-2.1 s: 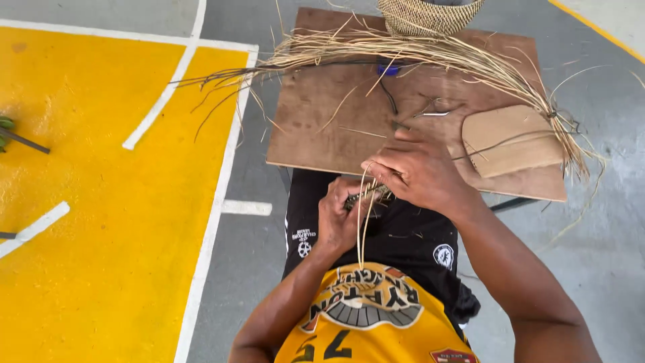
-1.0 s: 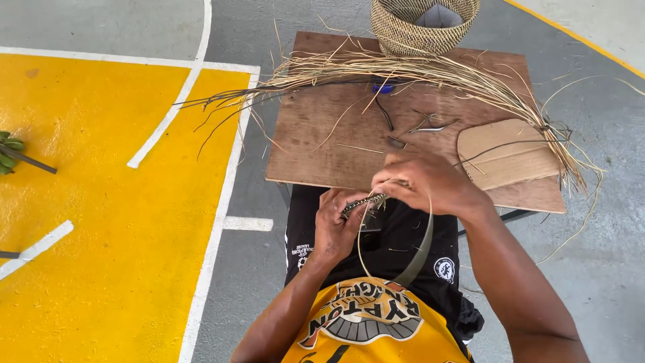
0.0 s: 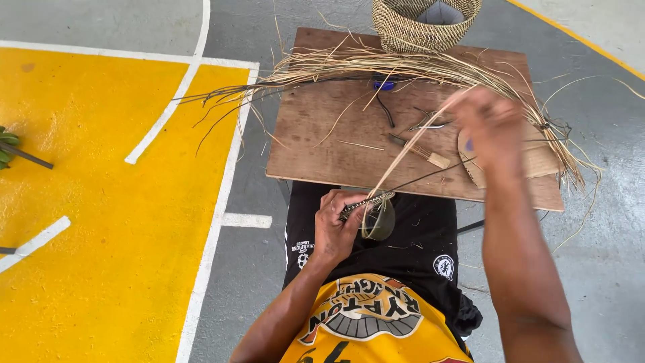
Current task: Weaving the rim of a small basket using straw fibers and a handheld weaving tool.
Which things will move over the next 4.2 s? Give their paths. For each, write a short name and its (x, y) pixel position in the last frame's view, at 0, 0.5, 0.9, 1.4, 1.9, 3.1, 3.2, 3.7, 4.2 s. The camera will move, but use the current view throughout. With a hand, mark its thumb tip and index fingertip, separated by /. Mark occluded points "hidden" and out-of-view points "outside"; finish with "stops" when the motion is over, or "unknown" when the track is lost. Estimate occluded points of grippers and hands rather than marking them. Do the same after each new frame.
light straw weaving strand: (411, 144) (386, 159) (389, 163) (397, 153) (398, 146) (396, 157) (395, 155) (400, 172) (384, 161)
blue-handled weaving awl: (470, 145) (415, 216) (419, 190) (431, 220) (416, 200) hidden hidden hidden hidden
right hand: (458, 105)/(458, 114) (392, 189)/(396, 178) (390, 174)/(392, 156) (459, 192)/(458, 185) (386, 190)/(385, 182) (375, 195)/(379, 187) (376, 195)/(378, 188) (382, 190)/(384, 178) (371, 188)/(369, 178)

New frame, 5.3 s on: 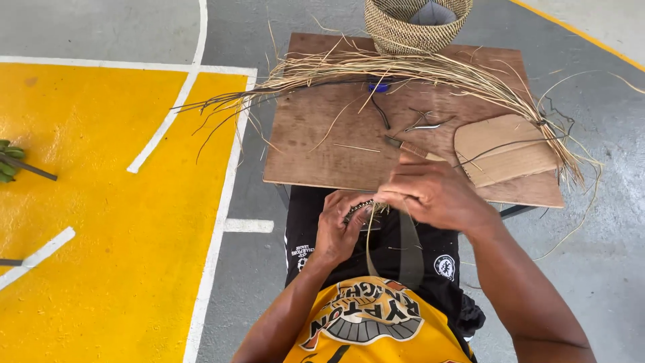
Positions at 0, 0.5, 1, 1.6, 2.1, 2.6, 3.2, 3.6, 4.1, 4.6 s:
small woven basket: (367, 209) (369, 213) (370, 207) (374, 201) (373, 204) (372, 205) (372, 204) (375, 207) (377, 206) (382, 202)
light straw weaving strand: (373, 264) (389, 289) (395, 285) (387, 145) (410, 163) (395, 149) (400, 148) (391, 160) (394, 164) (383, 179)
blue-handled weaving awl: hidden hidden hidden (431, 198) (435, 190) (421, 199) (418, 202) hidden hidden hidden
left hand: (369, 210)/(370, 196) (371, 213)/(372, 203) (368, 208)/(368, 199) (361, 202)/(363, 192) (365, 202)/(366, 194) (365, 199)/(367, 189) (370, 197)/(370, 188) (374, 195)/(375, 184) (376, 194)/(377, 184) (375, 198)/(375, 190)
right hand: (380, 204)/(387, 196) (385, 204)/(390, 199) (383, 194)/(379, 186) (467, 173)/(448, 163) (441, 149)/(436, 148) (387, 190)/(389, 179) (386, 194)/(387, 185) (385, 193)/(388, 183) (386, 190)/(391, 185) (391, 173)/(402, 174)

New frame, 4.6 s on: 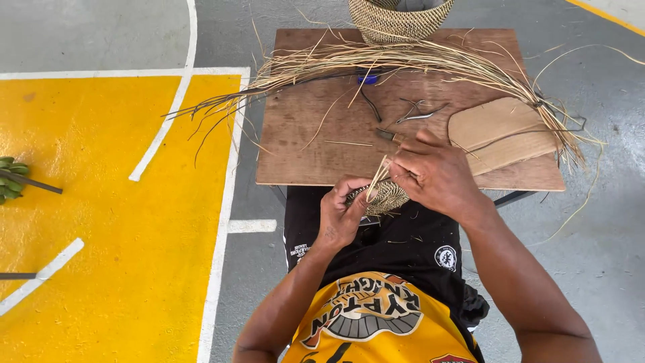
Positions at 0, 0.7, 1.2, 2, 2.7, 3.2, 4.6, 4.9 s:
light straw weaving strand: (379, 173) (402, 135) (394, 151) (399, 241) (403, 265) (404, 158) (387, 148) (387, 153)
right hand: (388, 168)/(398, 168) (429, 96)/(447, 115) (411, 106)/(431, 119) (395, 176)/(386, 159) (397, 165)/(397, 162) (422, 131)/(420, 126) (377, 179)/(381, 171) (390, 180)/(389, 171)

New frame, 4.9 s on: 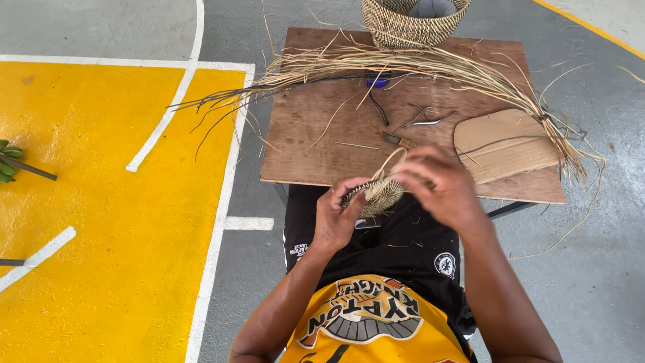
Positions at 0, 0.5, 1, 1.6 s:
light straw weaving strand: (391, 158) (403, 146) (386, 117) (400, 216)
right hand: (393, 185)/(392, 175) (424, 117)/(439, 132) (408, 127)/(433, 143) (395, 169)/(426, 179)

